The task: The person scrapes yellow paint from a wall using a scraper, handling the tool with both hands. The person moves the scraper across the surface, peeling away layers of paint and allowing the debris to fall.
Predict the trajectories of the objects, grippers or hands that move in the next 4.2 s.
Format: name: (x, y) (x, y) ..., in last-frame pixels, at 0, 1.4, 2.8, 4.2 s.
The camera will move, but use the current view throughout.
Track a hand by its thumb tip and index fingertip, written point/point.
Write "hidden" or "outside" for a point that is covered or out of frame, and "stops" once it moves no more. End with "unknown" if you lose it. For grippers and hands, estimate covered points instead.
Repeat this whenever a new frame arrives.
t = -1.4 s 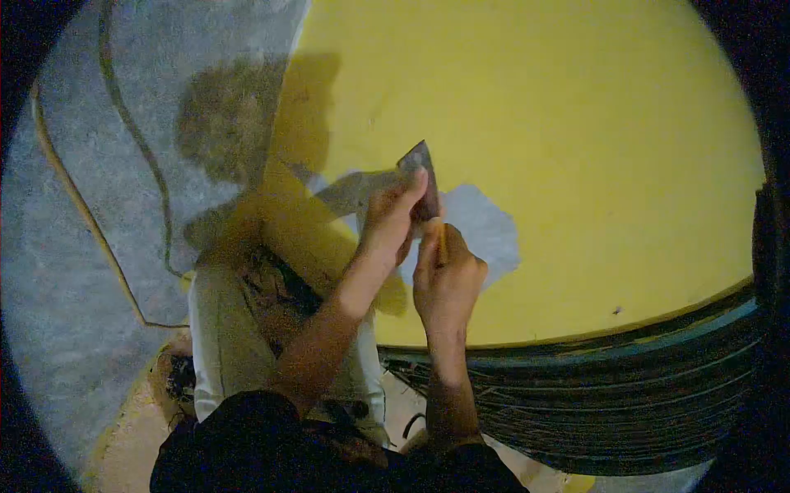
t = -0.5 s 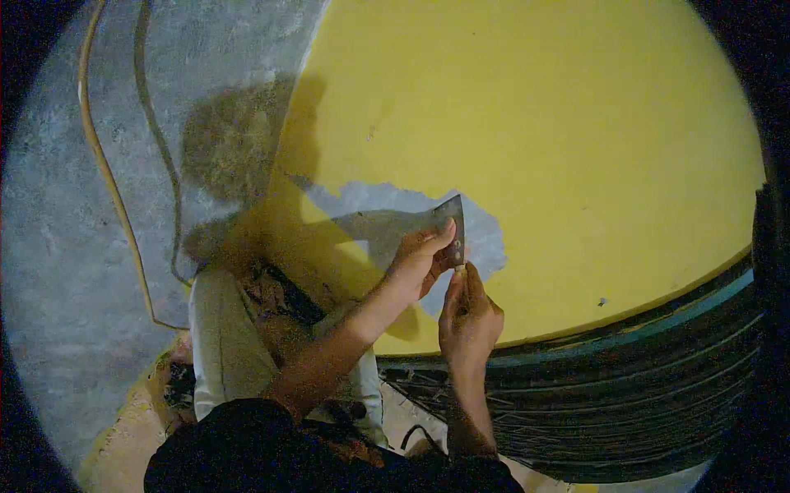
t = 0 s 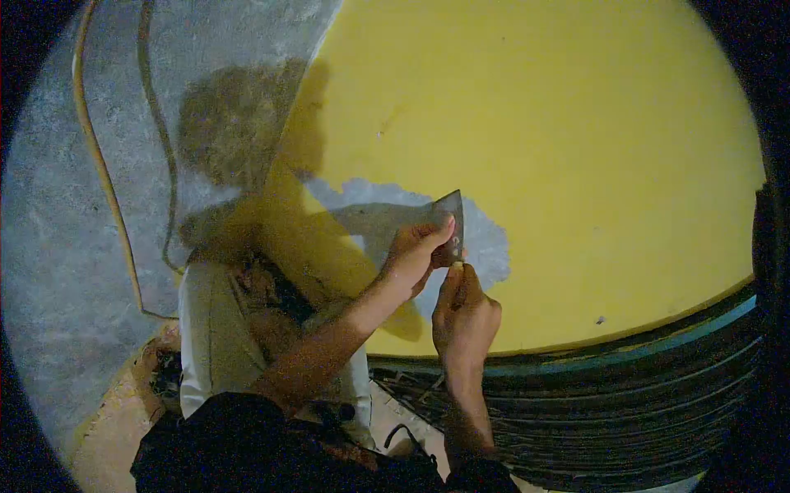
metal paint scraper with yellow handle: (454, 246) (453, 255) (454, 266) (445, 264)
left hand: (454, 220)/(456, 240) (451, 223)/(453, 243) (448, 238)/(450, 255) (441, 232)/(443, 251)
right hand: (459, 269)/(459, 278) (453, 275)/(451, 286) (460, 292)/(462, 294) (446, 284)/(443, 299)

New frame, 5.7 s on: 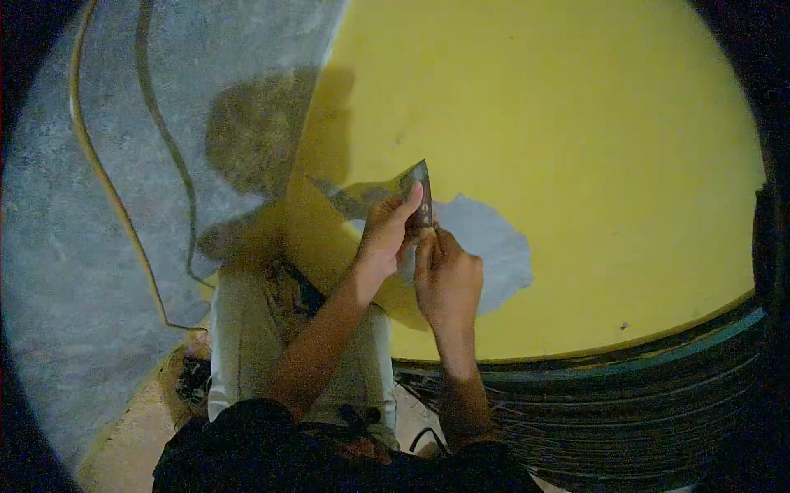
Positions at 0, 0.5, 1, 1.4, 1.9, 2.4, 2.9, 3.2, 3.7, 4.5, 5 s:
metal paint scraper with yellow handle: (425, 214) (456, 256) (454, 247) (453, 249) (453, 253) (453, 254) (437, 251) (421, 223) (439, 252) (447, 246) (450, 244)
left hand: (416, 187)/(425, 213) (454, 225)/(458, 248) (451, 213)/(455, 235) (452, 216)/(456, 237) (452, 222)/(455, 240) (454, 224)/(456, 243) (437, 208)/(443, 231) (414, 187)/(424, 213) (438, 223)/(441, 244) (444, 223)/(447, 241) (448, 218)/(452, 239)
right hand: (429, 237)/(433, 247) (455, 275)/(455, 288) (455, 265)/(454, 278) (453, 268)/(450, 283) (454, 274)/(452, 291) (447, 272)/(447, 287) (436, 270)/(435, 283) (417, 234)/(419, 252) (438, 270)/(437, 289) (446, 262)/(446, 280) (449, 260)/(451, 278)

